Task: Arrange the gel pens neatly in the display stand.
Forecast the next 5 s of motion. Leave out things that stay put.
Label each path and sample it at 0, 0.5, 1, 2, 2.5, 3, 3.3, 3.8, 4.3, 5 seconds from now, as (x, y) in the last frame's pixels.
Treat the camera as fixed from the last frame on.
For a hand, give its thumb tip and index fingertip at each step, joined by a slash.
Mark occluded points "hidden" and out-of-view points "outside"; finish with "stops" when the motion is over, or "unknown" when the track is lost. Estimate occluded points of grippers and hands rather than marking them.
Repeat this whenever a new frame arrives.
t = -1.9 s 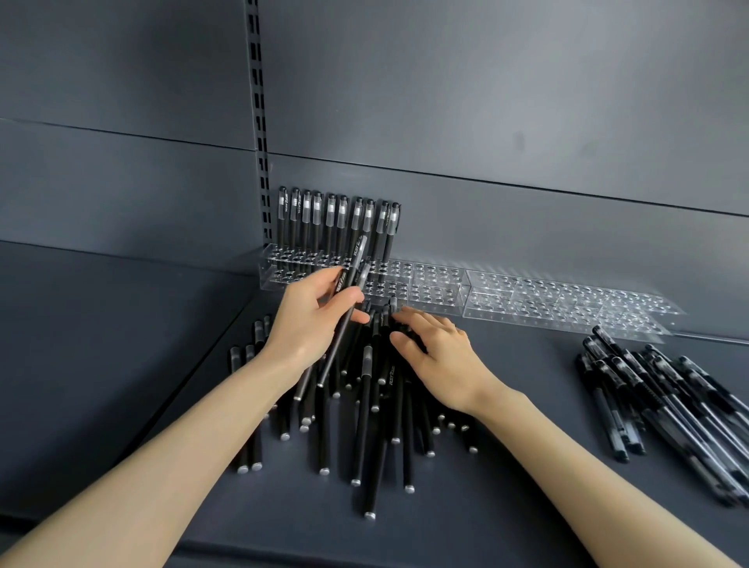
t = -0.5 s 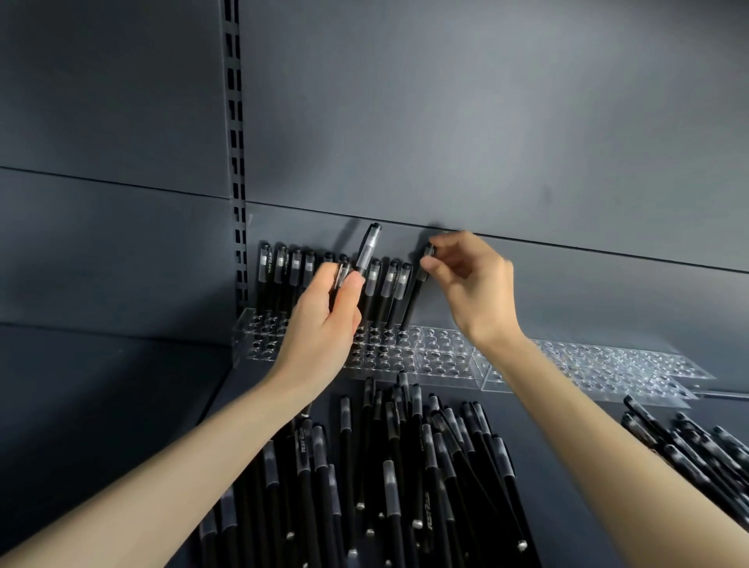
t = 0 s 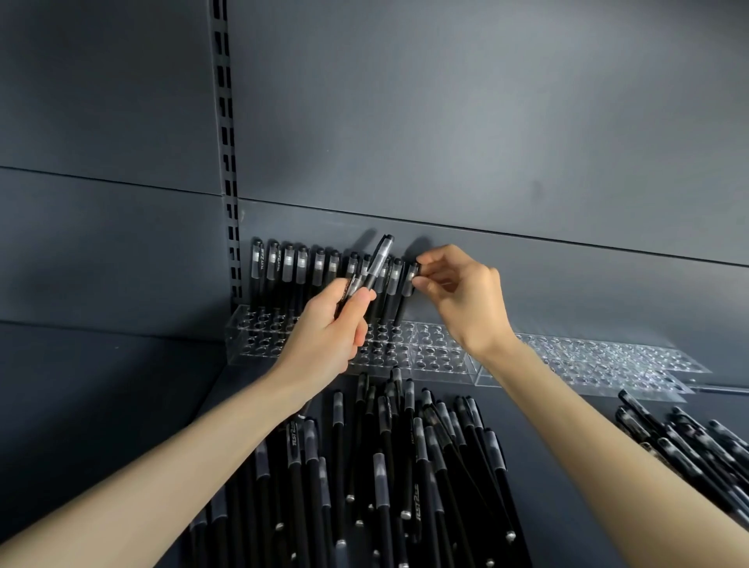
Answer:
black gel pen: (360, 293) (387, 301) (438, 279) (418, 303) stops
black gel pen: (345, 308) (349, 315) (354, 323) (359, 314) (400, 315) (459, 281) (441, 292) (431, 304) stops
left hand: (368, 287)/(377, 297) (398, 312)/(400, 320) (387, 296)/(391, 307) (375, 301)/(374, 320) (402, 324)/(420, 322) (408, 367)/(412, 332) (406, 368)/(413, 330) (408, 367)/(411, 332) (415, 365)/(410, 337) (476, 533)/(405, 456)
right hand: (420, 279)/(417, 264) (408, 269)/(425, 255) (458, 249)/(470, 236) (427, 283)/(428, 266) (416, 294)/(430, 273) (475, 249)/(495, 226) (455, 260)/(468, 238) (438, 287)/(442, 264) (455, 297)/(456, 277) (457, 495)/(434, 432)

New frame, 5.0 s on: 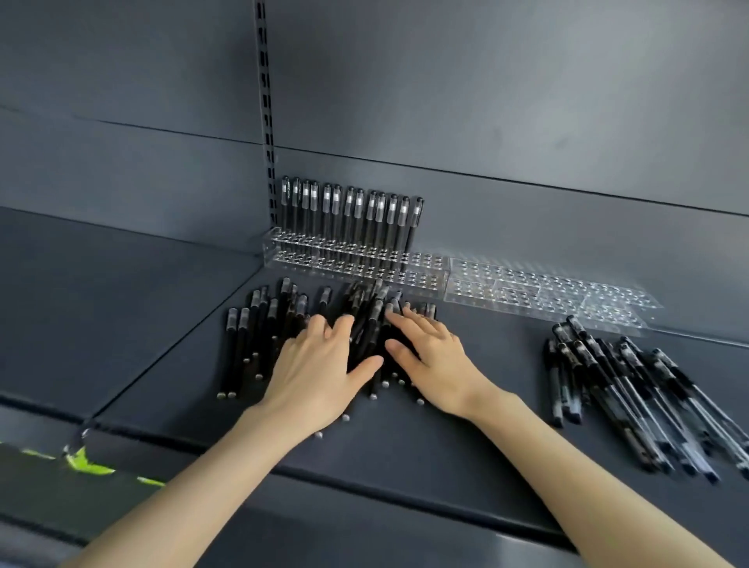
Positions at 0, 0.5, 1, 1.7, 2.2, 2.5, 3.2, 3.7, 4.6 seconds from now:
black gel pen: hidden (346, 327) (340, 288) (440, 213) (437, 214) (430, 223) (423, 234) stops
black gel pen: hidden (338, 323) (326, 297) (366, 232) (360, 224) (368, 232) (375, 235) (398, 239) (434, 230)
left hand: (384, 347)/(354, 308) (344, 336)/(337, 341) (317, 313)/(324, 337) (368, 225)/(375, 223) (360, 215)/(371, 215) (367, 224)/(378, 231) (372, 230)/(382, 241) (390, 250)/(398, 246) (388, 269)/(393, 252)
right hand: (387, 338)/(384, 306) (389, 338)/(387, 311) (377, 313)/(369, 298) (444, 192)/(471, 175) (435, 195)/(450, 161) (428, 209)/(437, 171) (427, 219)/(431, 202) (408, 221)/(419, 208) (439, 206)/(447, 194)

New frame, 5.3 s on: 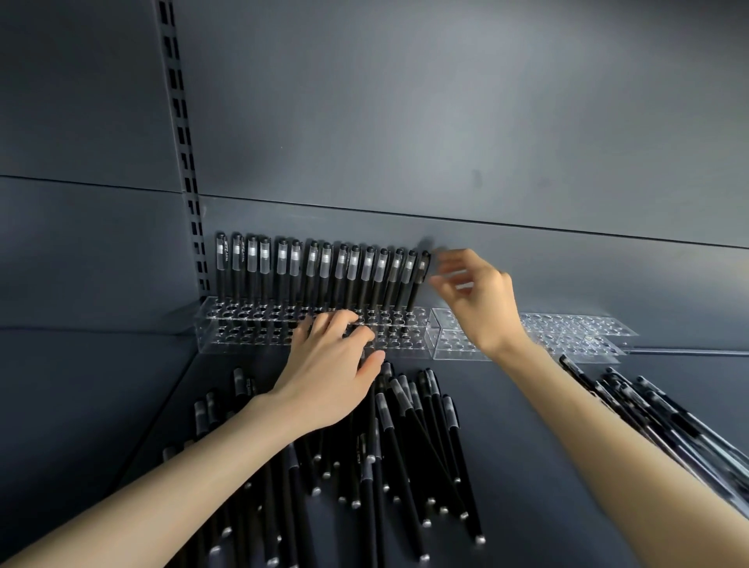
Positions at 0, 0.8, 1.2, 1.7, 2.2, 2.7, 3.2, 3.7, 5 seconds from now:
black gel pen: hidden hidden (368, 418) (337, 408) (436, 355) (419, 296) (452, 263) (432, 283) (429, 292)
black gel pen: hidden hidden hidden hidden (423, 374) (387, 310) (376, 315) (369, 316) (226, 283)
left hand: (383, 344)/(376, 326) (390, 430)/(374, 393) (372, 436)/(362, 415) (325, 427)/(320, 408) (440, 409)/(411, 381) (394, 320)/(397, 340) (382, 316)/(372, 324) (371, 319)/(361, 344) (202, 318)/(207, 306)
right hand: (433, 276)/(434, 260) (413, 425)/(394, 389) (412, 427)/(397, 394) (413, 425)/(397, 390) (437, 331)/(431, 348) (428, 280)/(438, 268) (462, 239)/(484, 218) (439, 260)/(445, 239) (244, 249)/(252, 223)

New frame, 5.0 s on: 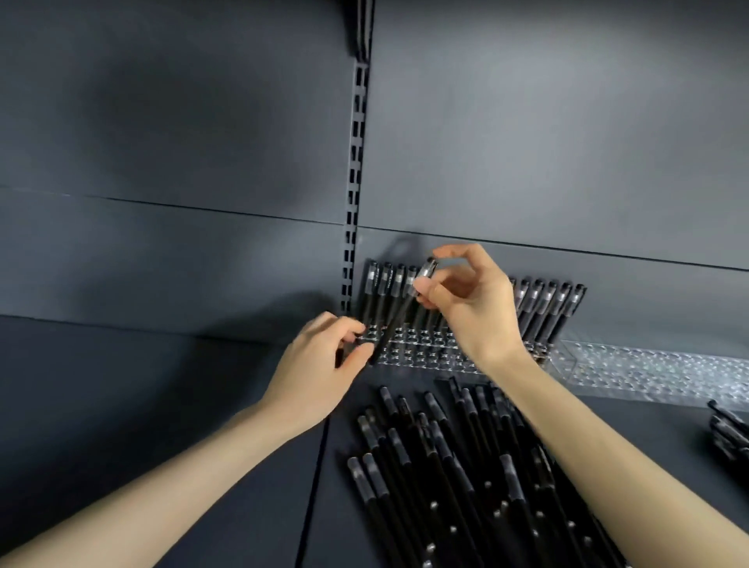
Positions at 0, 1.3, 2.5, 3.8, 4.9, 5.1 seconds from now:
black gel pen: (404, 309) (365, 307) stops
black gel pen: hidden hidden hidden (430, 323) (384, 300) (380, 303)
black gel pen: hidden hidden hidden (376, 398) (322, 310) (323, 311)
left hand: (369, 338)/(367, 327) (349, 334)/(348, 322) (441, 499)/(364, 457) (395, 385)/(391, 403) (329, 301)/(342, 314) (329, 305)/(341, 319)
right hand: (417, 278)/(431, 256) (373, 282)/(375, 268) (468, 492)/(443, 431) (449, 302)/(449, 318) (390, 279)/(392, 249) (387, 280)/(389, 257)

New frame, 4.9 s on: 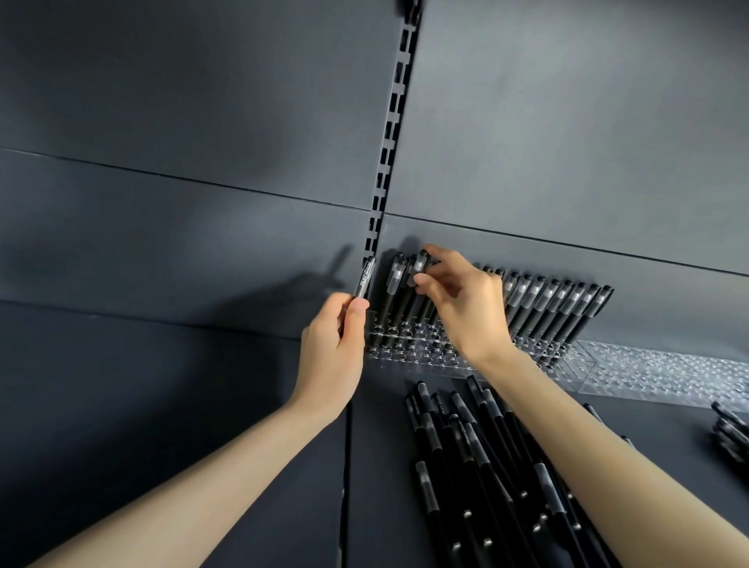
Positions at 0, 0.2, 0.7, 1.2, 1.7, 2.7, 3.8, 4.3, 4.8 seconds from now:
black gel pen: (355, 307) (354, 308) (401, 321) (432, 294) (431, 289) (418, 301) stops
black gel pen: hidden hidden hidden hidden hidden hidden hidden (399, 550) (522, 372)
black gel pen: hidden hidden hidden hidden hidden hidden hidden outside (458, 549)
left hand: (357, 296)/(368, 311) (357, 300)/(367, 315) (397, 322)/(411, 337) (398, 333)/(389, 315) (373, 329)/(374, 313) (372, 327)/(371, 310) (486, 491)/(417, 458) (452, 484)/(436, 516) (518, 434)/(504, 467)
right hand: (421, 273)/(422, 240) (417, 274)/(420, 250) (413, 286)/(419, 270) (451, 272)/(467, 243) (444, 263)/(459, 239) (429, 286)/(428, 264) (517, 507)/(482, 440) (526, 510)/(491, 442) (558, 383)/(540, 357)

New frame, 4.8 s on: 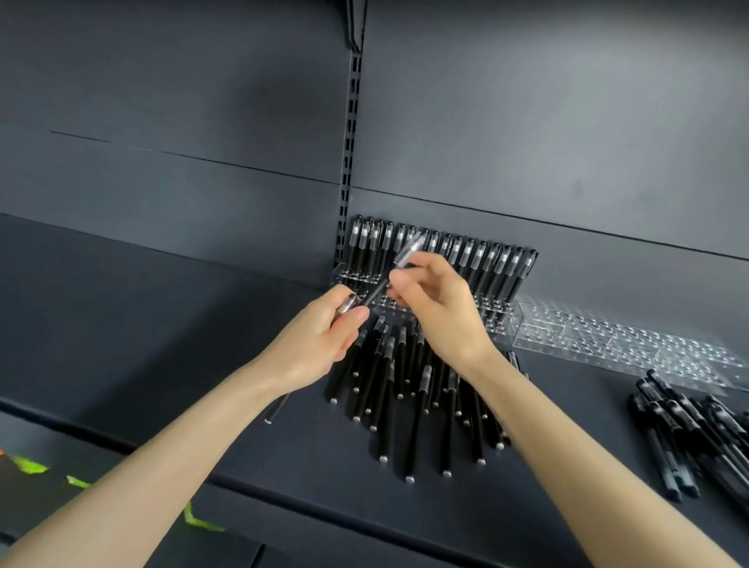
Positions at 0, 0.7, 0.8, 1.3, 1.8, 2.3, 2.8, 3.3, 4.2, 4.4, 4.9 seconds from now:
black gel pen: (390, 276) (406, 234) (402, 235) (387, 252) stops
black gel pen: (311, 358) (326, 252) (323, 254) (320, 252) (339, 254) (367, 263) (405, 235) (393, 252) (394, 258) stops
left hand: (367, 305)/(355, 324) (337, 207)/(349, 220) (334, 215)/(341, 233) (325, 223)/(332, 241) (342, 238)/(348, 251) (369, 259)/(372, 274) (350, 268)/(337, 250) (350, 269)/(342, 261) (362, 283)/(343, 288) (383, 322)/(357, 316) (379, 358)/(353, 361)
right hand: (392, 273)/(394, 262) (408, 215)/(420, 185) (403, 217)/(416, 186) (385, 234)/(394, 206) (390, 236)/(396, 219) (372, 241)/(375, 224) (410, 203)/(419, 191) (394, 231)/(402, 217) (408, 254)/(412, 247) (415, 300)/(414, 300) (414, 364)/(412, 344)

